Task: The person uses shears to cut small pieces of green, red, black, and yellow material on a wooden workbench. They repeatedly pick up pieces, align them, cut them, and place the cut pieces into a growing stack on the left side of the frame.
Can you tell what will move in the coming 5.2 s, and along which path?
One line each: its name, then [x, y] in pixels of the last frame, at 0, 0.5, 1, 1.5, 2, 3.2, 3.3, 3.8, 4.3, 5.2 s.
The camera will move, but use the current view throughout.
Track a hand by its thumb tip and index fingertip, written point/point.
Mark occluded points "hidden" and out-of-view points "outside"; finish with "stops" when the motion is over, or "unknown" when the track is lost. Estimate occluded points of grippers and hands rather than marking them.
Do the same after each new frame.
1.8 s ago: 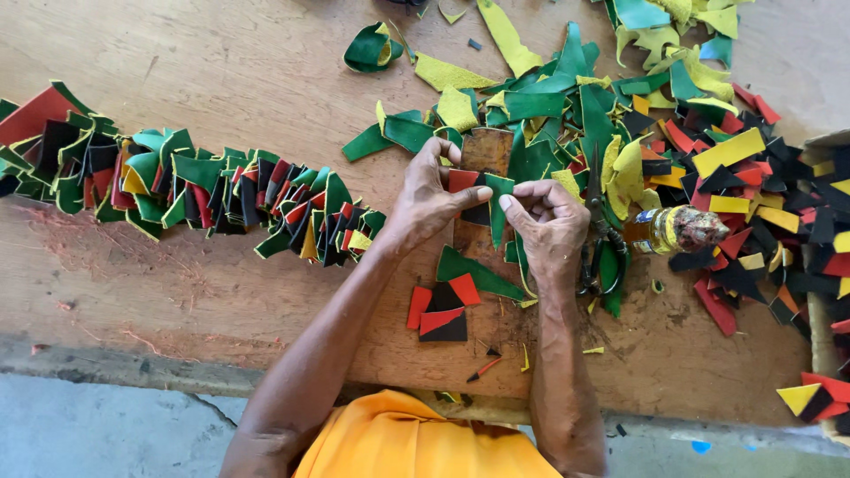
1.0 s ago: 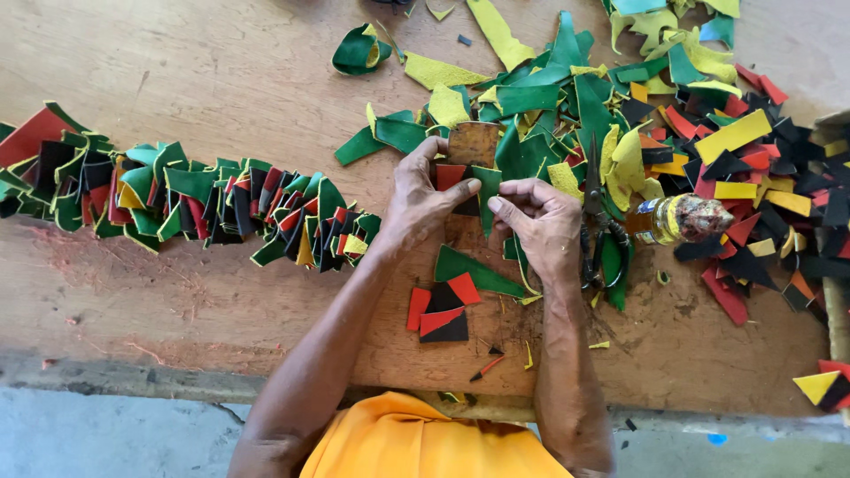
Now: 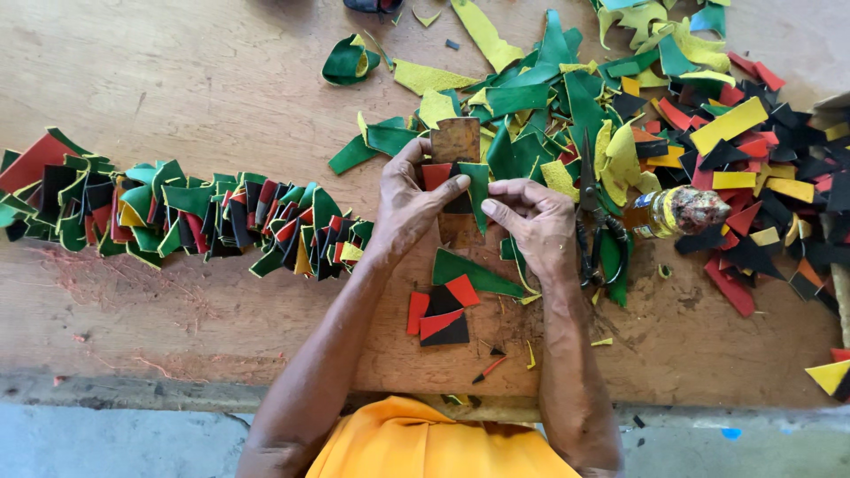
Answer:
red and black leather patch: [446, 186] [444, 186] [454, 189] [449, 188] [451, 193] [453, 195] [450, 200] [385, 258] [378, 248] [367, 247]
small green leather triangle: [475, 190] [474, 187] [477, 188] [486, 182] [488, 196] [489, 188] [495, 183] [400, 261] [386, 251] [383, 245]
red and black leather patch: [453, 295] [453, 295] [453, 295] [453, 295] [453, 295] [453, 295] [453, 295] [453, 295] [464, 284] [484, 265]
left hand: [468, 179]/[454, 154] [466, 178]/[454, 152] [456, 156]/[442, 124] [480, 193]/[453, 143] [483, 202]/[465, 173] [452, 200]/[455, 166] [442, 199]/[451, 173] [367, 236]/[381, 234] [372, 236]/[383, 215] [457, 303]/[448, 253]
right hand: [486, 206]/[490, 187] [485, 208]/[489, 191] [488, 208]/[493, 193] [496, 201]/[499, 191] [502, 197]/[499, 202] [498, 195]/[498, 191] [505, 195]/[507, 181] [432, 251]/[399, 245] [402, 254]/[387, 230] [501, 264]/[499, 249]

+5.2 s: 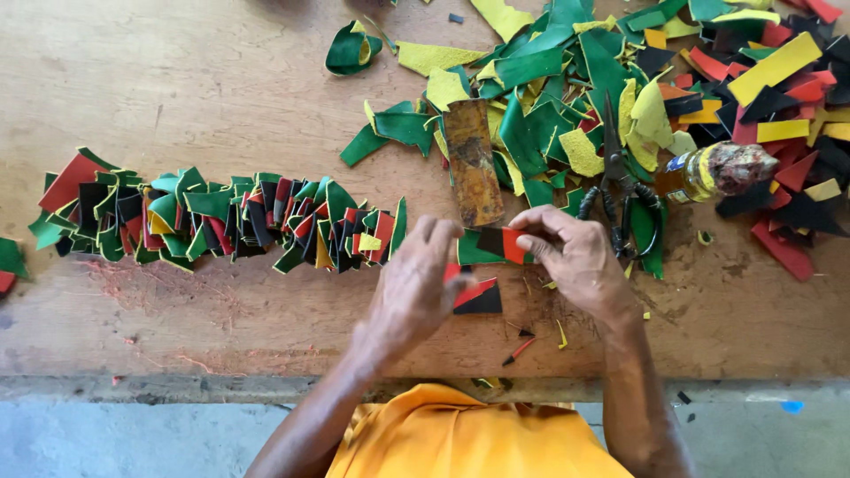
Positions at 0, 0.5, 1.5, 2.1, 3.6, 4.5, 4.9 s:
red and black leather patch: [502, 243] [505, 200] [491, 161] [491, 168] [507, 157] [484, 148] [483, 150]
long green leather wedge with yellow back: [540, 209] [540, 209] [540, 209] [540, 209] [540, 209] [540, 209] [548, 189]
rusty brown rectangular plate: [473, 162] [473, 162] [501, 155] [502, 165] [519, 164] [496, 159] [496, 159]
left hand: [472, 282]/[458, 231] [493, 206]/[489, 199] [485, 168]/[484, 150] [482, 171]/[483, 158] [505, 176]/[509, 158] [484, 162]/[492, 148] [483, 161]/[489, 147]
right hand: [517, 240]/[513, 224] [518, 217]/[529, 181] [526, 142]/[537, 124] [509, 174]/[519, 135] [517, 169]/[530, 142] [609, 117]/[608, 112] [543, 214]/[546, 198]

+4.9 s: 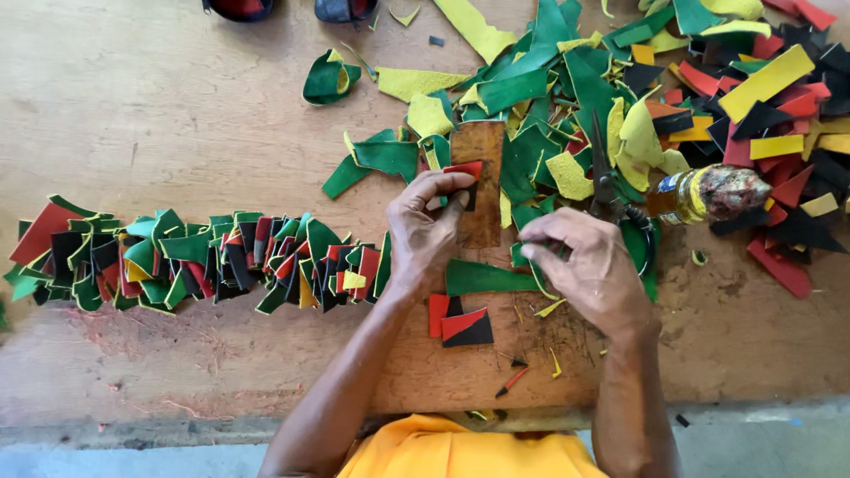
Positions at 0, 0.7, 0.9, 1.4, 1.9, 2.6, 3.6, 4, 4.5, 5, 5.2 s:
red and black leather patch: [464, 183] [462, 186] [460, 188] [461, 183] [469, 191] [467, 184] [469, 192] [469, 192] [469, 194] stops
long green leather wedge with yellow back: [530, 226] [566, 200] [537, 184] [489, 191] [481, 187] [504, 184] [498, 192] [500, 193] stops
left hand: [464, 195]/[469, 181] [466, 200]/[468, 183] [464, 201]/[467, 184] [465, 200]/[469, 181] [480, 211]/[482, 191] [466, 198]/[465, 177] [464, 188]/[461, 165] [464, 186]/[458, 164] [466, 189]/[460, 164] [471, 187]/[454, 190] [471, 187]/[454, 191]
right hand: [526, 251]/[528, 235] [580, 202]/[584, 198] [558, 200]/[551, 185] [484, 227]/[489, 189] [474, 222]/[506, 188] [513, 205]/[518, 187] [506, 208]/[512, 187] [507, 210]/[513, 186] [507, 210]/[511, 188] [511, 219]/[516, 194] [510, 217]/[517, 194]

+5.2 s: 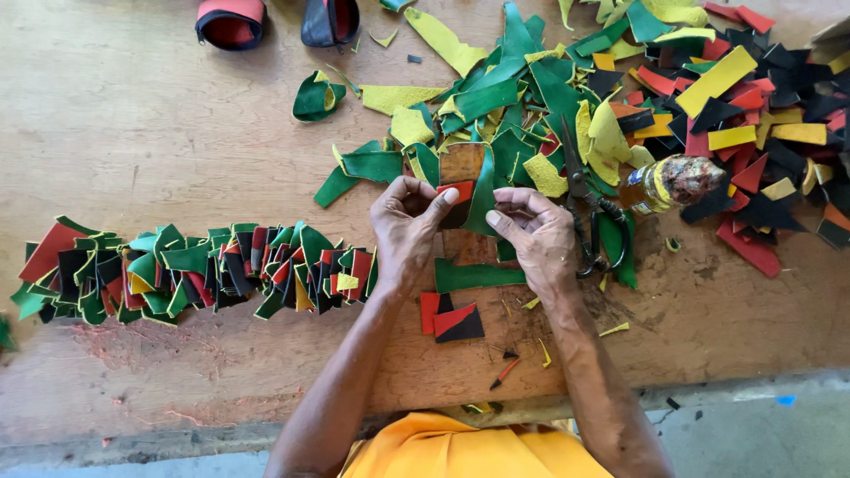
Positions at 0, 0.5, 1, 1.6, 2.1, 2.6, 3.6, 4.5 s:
long green leather wedge with yellow back: [482, 199] [481, 202] [479, 209] [510, 182] [519, 142] stops
broad green leather strip: [373, 166] [373, 166] [373, 166] [373, 166] [373, 166] [368, 162] [420, 91] [474, 196]
rusty brown rectangular plate: [465, 204] [465, 204] [465, 204] [467, 217] [439, 221] stops
left hand: [450, 192]/[435, 197] [455, 194]/[440, 198] [468, 209]/[440, 179] [470, 213]/[459, 193] [464, 218]/[451, 196] [462, 211]/[450, 190] [451, 207]/[439, 187] [461, 211]/[442, 186]
right hand: [489, 218]/[494, 196] [488, 217]/[496, 196] [500, 211]/[496, 196] [514, 203]/[522, 180] [387, 174]/[381, 143] [383, 182]/[378, 149] [421, 96]/[418, 73] [521, 176]/[496, 176]

